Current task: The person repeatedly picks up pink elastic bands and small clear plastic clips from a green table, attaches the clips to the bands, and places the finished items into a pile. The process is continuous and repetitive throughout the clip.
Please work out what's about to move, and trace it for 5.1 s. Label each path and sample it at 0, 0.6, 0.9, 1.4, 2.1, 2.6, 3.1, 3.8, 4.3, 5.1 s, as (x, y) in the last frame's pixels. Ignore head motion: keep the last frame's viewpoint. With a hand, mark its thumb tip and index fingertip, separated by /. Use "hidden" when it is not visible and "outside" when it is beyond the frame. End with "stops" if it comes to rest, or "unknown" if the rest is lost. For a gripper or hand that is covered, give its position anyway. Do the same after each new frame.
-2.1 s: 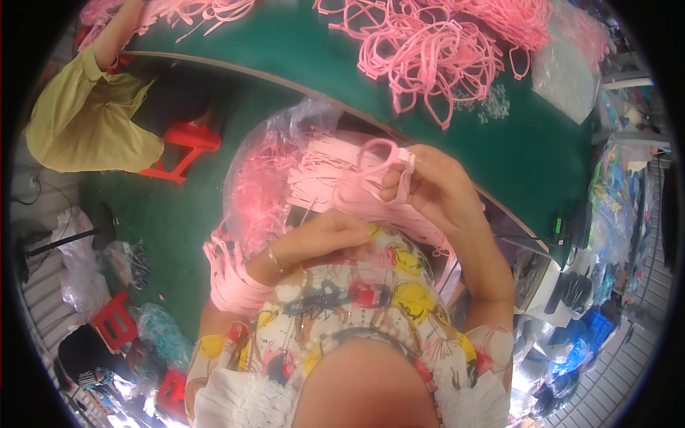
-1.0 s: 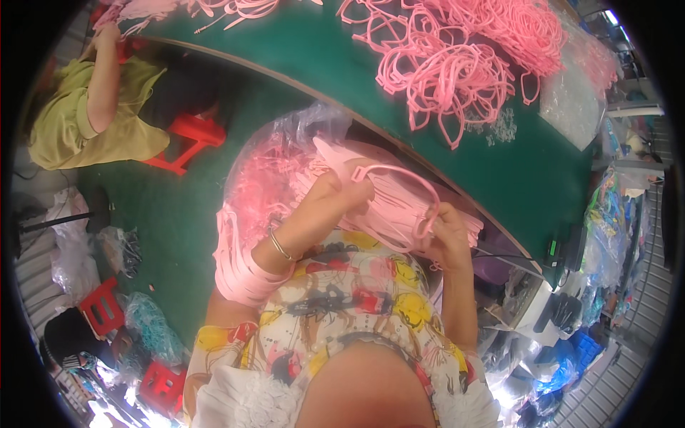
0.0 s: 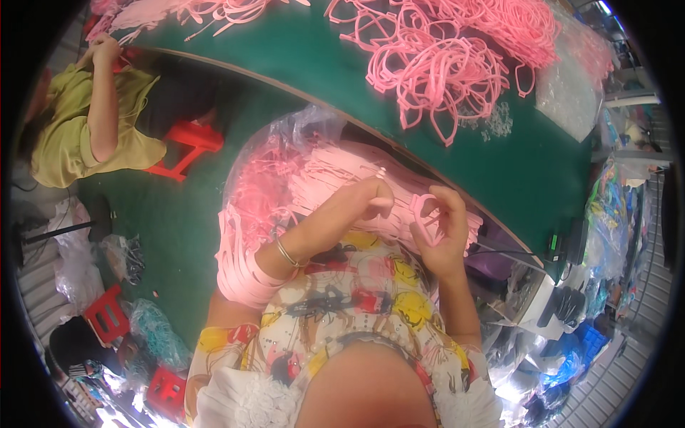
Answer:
pink goggle frame with strap: (424, 217) (413, 227) (413, 228) (404, 218) (420, 224) (421, 229) (431, 230) (446, 241) (459, 238) (453, 245)
small clear plastic clip: hidden hidden hidden hidden hidden hidden hidden (487, 122) (472, 207) (457, 241)
left hand: (380, 201)/(385, 209) (381, 196)/(394, 206) (404, 219)/(395, 216) (396, 204)/(395, 200) (387, 220)/(374, 235) (401, 217)/(392, 225) (410, 209)/(407, 216) (474, 138)/(482, 130) (473, 213)/(473, 210) (434, 245)/(456, 239)
right hand: (411, 225)/(431, 189) (394, 230)/(416, 198) (394, 226)/(415, 197) (390, 222)/(404, 192) (420, 237)/(424, 219) (435, 238)/(434, 240) (443, 245)/(445, 248) (451, 254)/(455, 256) (459, 253)/(464, 255) (456, 252)/(458, 254)

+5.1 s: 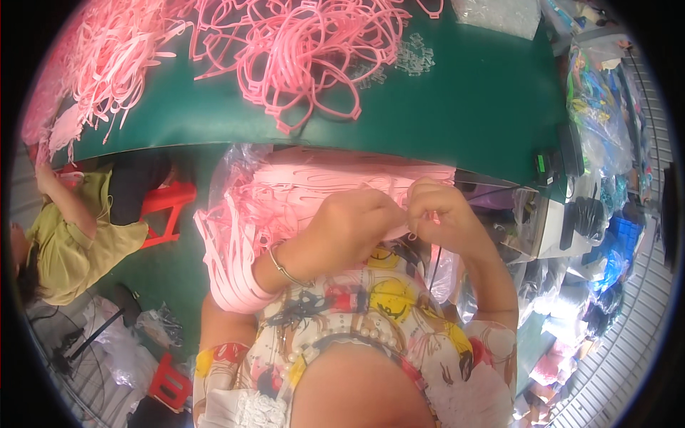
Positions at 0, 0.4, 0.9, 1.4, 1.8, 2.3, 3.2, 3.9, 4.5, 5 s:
pink goggle frame with strap: (405, 223) (394, 221) (391, 221) (382, 205) (382, 205) (378, 218) (364, 208) (362, 216) (252, 230) (212, 253)
small clear plastic clip: (406, 217) (402, 218) (389, 228) (380, 230) (377, 227) (369, 227) (362, 218) (360, 224) hidden hidden
left hand: (383, 230)/(403, 217) (397, 222)/(398, 211) (381, 236)/(385, 237) (367, 238)/(377, 253) (369, 231)/(375, 239) (361, 231)/(372, 236) (355, 223)/(355, 228) (350, 231)/(351, 219) (227, 225)/(245, 205) (295, 217)/(305, 195)
right hand: (412, 227)/(415, 229) (410, 222)/(410, 226) (400, 231)/(401, 231) (385, 230)/(388, 228) (387, 230)/(389, 225) (371, 240)/(365, 219) (370, 222)/(369, 213) (367, 226)/(360, 218) (289, 251)/(278, 221) (227, 291)/(230, 291)

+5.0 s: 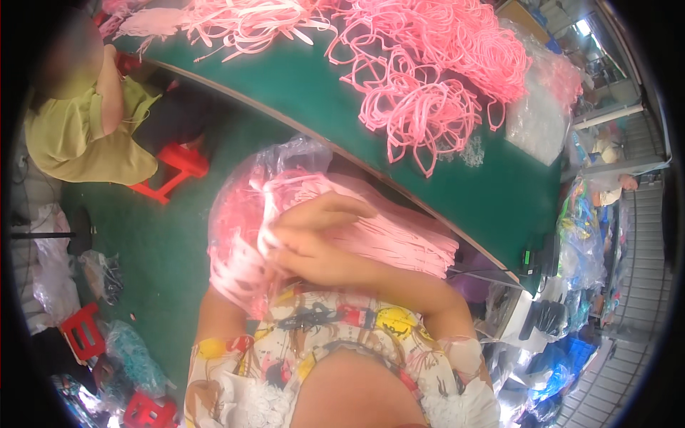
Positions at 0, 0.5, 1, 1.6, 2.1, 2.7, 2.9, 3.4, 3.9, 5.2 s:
pink goggle frame: hidden (421, 116) (449, 124) (463, 156) (479, 181) (403, 288) (395, 287) (392, 271) (393, 269) (411, 279)
pink goggle frame: hidden hidden (427, 149) (433, 176) (449, 188) stops
pink elastic strap: hidden hidden hidden hidden hidden hidden hidden hidden (431, 250) (436, 271)
left hand: (347, 228)/(369, 213) (399, 285)/(410, 278) (407, 248)/(418, 240) (418, 191)/(432, 170) (425, 198)/(438, 185) (397, 282)/(405, 274) (392, 285)/(396, 280) (388, 268)/(390, 265) (391, 267)/(391, 266) (423, 272)/(420, 274)
right hand: (271, 260)/(268, 263) (391, 150)/(395, 141) (453, 158)/(462, 149) (464, 196)/(471, 189) (487, 221)/(486, 213) (420, 264)/(425, 254) (416, 266)/(422, 255) (431, 259)/(436, 251) (430, 254)/(435, 247) (444, 286)/(442, 275)

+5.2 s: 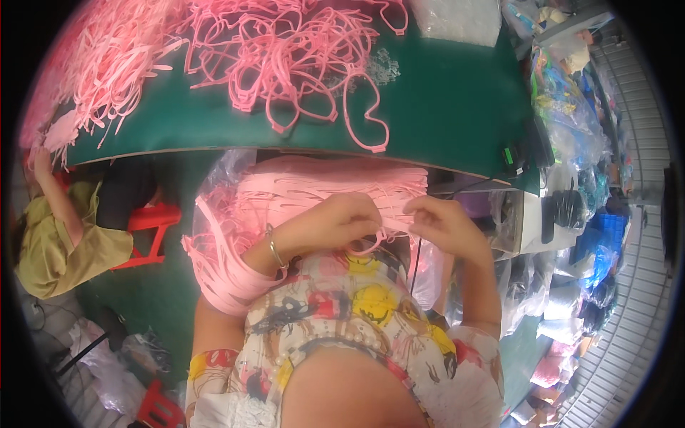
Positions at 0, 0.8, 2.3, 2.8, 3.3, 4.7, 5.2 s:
pink goggle frame: (366, 240) (302, 238) (308, 237) (283, 249) (285, 254) (324, 247) (333, 242)
pink elastic strap: (396, 217) (326, 217) (325, 219) (309, 223) (316, 228) (337, 244) (344, 241)
small clear plastic clip: hidden hidden hidden hidden hidden (393, 66) (419, 59)
left hand: (376, 228)/(377, 230) (299, 223)/(309, 218) (310, 225)/(312, 225) (289, 228)/(290, 235) (292, 245)/(294, 250) (320, 257)/(320, 260) (322, 254)/(325, 255)
right hand: (414, 230)/(408, 217) (341, 217)/(340, 224) (330, 220)/(335, 214) (327, 210)/(324, 216) (338, 207)/(328, 206) (393, 64)/(403, 63) (422, 60)/(419, 61)

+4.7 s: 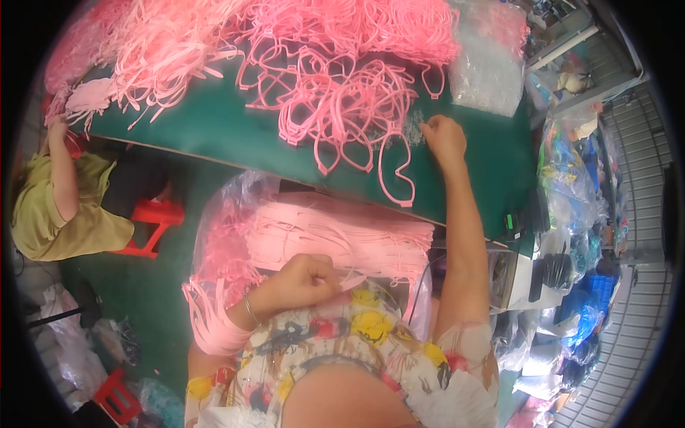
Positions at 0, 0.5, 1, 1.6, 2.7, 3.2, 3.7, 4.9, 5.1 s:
pink goggle frame: (340, 282) (348, 279) hidden hidden hidden hidden hidden hidden (298, 238)
pink elastic strap: (353, 281) (359, 280) (348, 273) (342, 272) (340, 277) (345, 267) (346, 266) (336, 261) (336, 260)
small clear plastic clip: (422, 127) (446, 125) (344, 261) (340, 265) (339, 271) (346, 264) (345, 262) (335, 260) (336, 259)
left hand: (336, 291)/(334, 293) (337, 289)/(338, 290) (340, 277)/(342, 282) (330, 276)/(333, 282) (325, 281)/(328, 287) (334, 270)/(341, 258) (335, 266)/(342, 252) (329, 268)/(326, 260) (327, 266)/(324, 258)
right hand: (423, 126)/(431, 126) (449, 127)/(446, 126) (354, 261)/(347, 258) (352, 274)/(347, 265) (352, 281)/(345, 271) (353, 265)/(350, 261) (350, 264)/(348, 267) (345, 264)/(344, 259) (345, 261)/(346, 268)

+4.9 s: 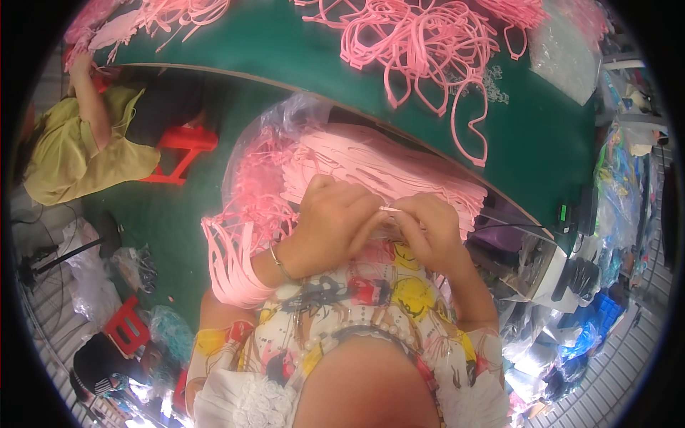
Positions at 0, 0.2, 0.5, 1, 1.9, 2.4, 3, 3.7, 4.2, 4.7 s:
pink goggle frame: hidden (348, 177) (326, 175) (365, 228) (456, 191) (460, 181) (414, 197) (421, 210) (416, 211) (408, 212)
pink elastic strap: (387, 211) (388, 209) (391, 220) (379, 209) (418, 216) (383, 229) (383, 186) (407, 196) (400, 201) (407, 197)
left hand: (379, 218)/(376, 207) (377, 214)/(375, 205) (380, 232)/(380, 224) (373, 203)/(376, 221) (349, 170)/(371, 174) (300, 145)/(324, 149) (395, 187)/(405, 199) (398, 199)/(399, 187) (399, 209)/(415, 185) (399, 192)/(401, 184)
right hand: (397, 216)/(398, 210) (397, 212)/(396, 220) (392, 212)/(392, 224) (387, 210)/(388, 206) (526, 254)/(504, 239) (505, 240)/(491, 235) (405, 219)/(425, 170) (415, 232)/(428, 180) (408, 234)/(420, 184) (391, 216)/(408, 183)

